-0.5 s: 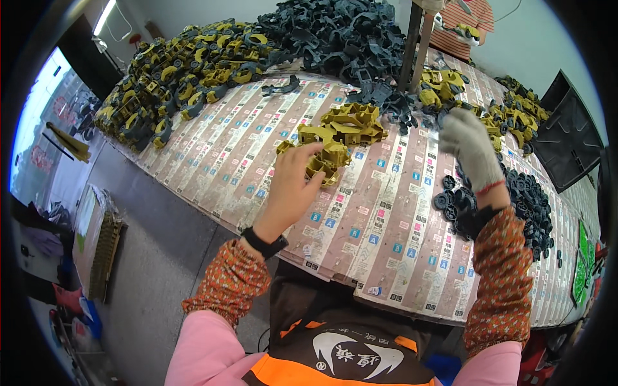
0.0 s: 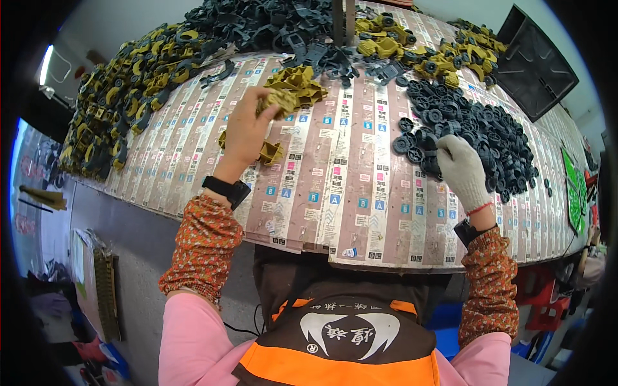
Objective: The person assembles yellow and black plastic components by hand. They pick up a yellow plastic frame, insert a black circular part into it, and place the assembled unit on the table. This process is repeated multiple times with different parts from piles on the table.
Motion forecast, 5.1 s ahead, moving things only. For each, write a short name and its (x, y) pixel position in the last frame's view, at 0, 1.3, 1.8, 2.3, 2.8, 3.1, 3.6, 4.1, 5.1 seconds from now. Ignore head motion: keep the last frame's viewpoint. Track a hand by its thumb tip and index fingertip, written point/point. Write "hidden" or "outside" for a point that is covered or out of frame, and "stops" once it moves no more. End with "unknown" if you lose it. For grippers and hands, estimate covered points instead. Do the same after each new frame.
yellow plastic car frame: (276, 101) (346, 243) (357, 253) (379, 258) (354, 231) (351, 225) (349, 223) (349, 221) (364, 249)
black plastic wheel: hidden (373, 214) (373, 210) (374, 205) (374, 200) (368, 194) (364, 190) (361, 188) hidden
black plastic wheel: hidden hidden hidden hidden hidden (453, 190) (399, 234) (375, 252) hidden
left hand: (277, 106)/(270, 95) (363, 230)/(342, 188) (372, 247)/(354, 205) (389, 261)/(381, 217) (361, 206)/(362, 192) (354, 198)/(356, 186) (354, 198)/(350, 184) (361, 205)/(338, 173) (384, 250)/(381, 202)
right hand: (443, 149)/(442, 147) (380, 221)/(371, 199) (374, 248)/(377, 210) (396, 253)/(397, 226) (470, 182)/(474, 169) (456, 193)/(459, 182) (402, 244)/(397, 224) (385, 257)/(373, 240) (419, 224)/(425, 195)

